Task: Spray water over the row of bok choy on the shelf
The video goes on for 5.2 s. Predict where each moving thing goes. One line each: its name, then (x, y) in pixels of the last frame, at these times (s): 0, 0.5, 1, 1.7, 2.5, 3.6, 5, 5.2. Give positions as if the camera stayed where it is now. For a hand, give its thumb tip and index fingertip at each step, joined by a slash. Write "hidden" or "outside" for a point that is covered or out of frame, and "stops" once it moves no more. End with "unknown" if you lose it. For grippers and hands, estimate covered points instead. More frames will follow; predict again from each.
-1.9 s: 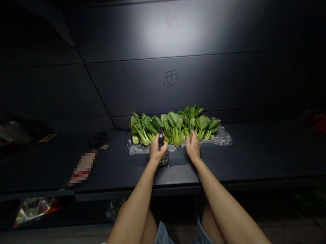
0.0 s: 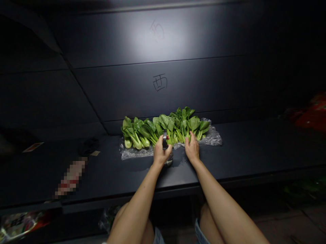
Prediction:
clear spray bottle with black nozzle: (167, 150) (169, 150) (172, 150) (177, 149) (178, 149) (176, 153) (163, 151) (162, 151)
left hand: (169, 145)/(169, 139) (171, 145)/(171, 139) (175, 143)/(176, 138) (180, 141)/(180, 137) (182, 141)/(182, 138) (182, 146)/(183, 143) (165, 144)/(165, 139) (164, 143)/(164, 138)
right hand: (187, 138)/(189, 131) (190, 137)/(192, 131) (196, 138)/(198, 131) (198, 138)/(200, 131) (198, 138)/(200, 131) (198, 137)/(203, 131) (190, 136)/(193, 129) (189, 136)/(192, 129)

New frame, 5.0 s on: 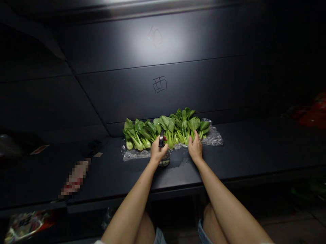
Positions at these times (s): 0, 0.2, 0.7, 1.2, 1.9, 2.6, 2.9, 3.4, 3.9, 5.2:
clear spray bottle with black nozzle: (164, 152) (163, 151) (162, 151) (162, 151) (161, 150) (159, 150) (158, 152) (154, 153) (150, 153) (141, 154)
right hand: (190, 137)/(193, 130) (190, 137)/(193, 130) (188, 138)/(191, 131) (188, 138)/(190, 131) (187, 138)/(190, 132) (186, 138)/(188, 131) (188, 139)/(190, 132) (184, 139)/(186, 132) stops

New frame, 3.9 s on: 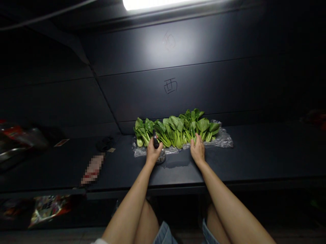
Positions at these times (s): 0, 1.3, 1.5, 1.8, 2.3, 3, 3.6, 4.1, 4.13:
clear spray bottle with black nozzle: (159, 151) (151, 151) (151, 151) (151, 151) (150, 150) (147, 155) (145, 157) (152, 159) (152, 160)
left hand: (160, 143)/(158, 137) (152, 142)/(150, 139) (152, 142)/(150, 138) (152, 142)/(150, 138) (152, 142)/(149, 138) (149, 143)/(147, 141) (145, 144)/(143, 143) (154, 146)/(153, 144) (155, 146)/(154, 144)

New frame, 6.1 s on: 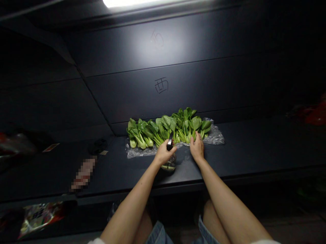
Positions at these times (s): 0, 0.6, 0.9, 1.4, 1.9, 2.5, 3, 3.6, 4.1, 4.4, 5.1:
clear spray bottle with black nozzle: (169, 157) (176, 156) (177, 155) (178, 154) (182, 154) (183, 152) (182, 151) (176, 149) (169, 148) (165, 148) (155, 151)
left hand: (176, 147)/(175, 144) (183, 147)/(182, 144) (183, 146)/(182, 143) (185, 145)/(183, 142) (189, 145)/(188, 143) (191, 144)/(189, 142) (187, 141)/(186, 139) (180, 139)/(179, 136) (172, 138)/(170, 135) (167, 138)/(164, 133) (157, 140)/(154, 137)
right hand: (192, 138)/(195, 131) (197, 137)/(199, 131) (199, 137)/(202, 130) (204, 137)/(207, 131) (205, 137)/(208, 131) (205, 137)/(207, 132) (205, 137)/(207, 132) (204, 138)/(206, 132) (203, 137)/(205, 131) (202, 136)/(204, 130) (196, 136)/(198, 129)

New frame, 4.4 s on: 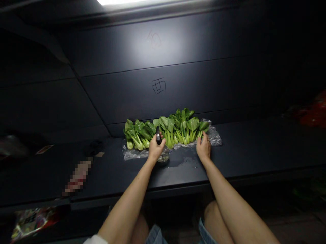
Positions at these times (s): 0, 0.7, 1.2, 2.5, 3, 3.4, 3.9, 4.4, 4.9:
clear spray bottle with black nozzle: (162, 150) (152, 153) (146, 156) (135, 160) (135, 162) (137, 163) (141, 165) (144, 166) (145, 165)
left hand: (164, 139)/(162, 134) (154, 141)/(152, 139) (147, 143)/(145, 141) (134, 146)/(133, 145) (135, 147)/(134, 146) (138, 148)/(136, 147) (145, 151)/(144, 149) (152, 154)/(151, 148) (153, 156)/(155, 151)
right hand: (199, 137)/(201, 131) (193, 137)/(196, 130) (189, 138)/(191, 131) (186, 139)/(189, 133) (186, 139)/(188, 133) (187, 139)/(189, 133) (188, 138)/(190, 132) (190, 138)/(193, 131) (191, 138)/(193, 132)

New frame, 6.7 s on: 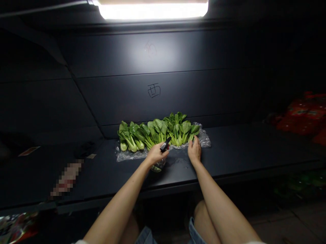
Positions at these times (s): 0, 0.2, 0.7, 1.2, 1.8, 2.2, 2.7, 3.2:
clear spray bottle with black nozzle: (159, 158) (162, 157) (166, 155) (168, 154) (169, 154) stops
left hand: (167, 152)/(169, 149) (169, 151)/(171, 147) (172, 148)/(173, 146) (174, 147)/(175, 145) (175, 146)/(176, 143) stops

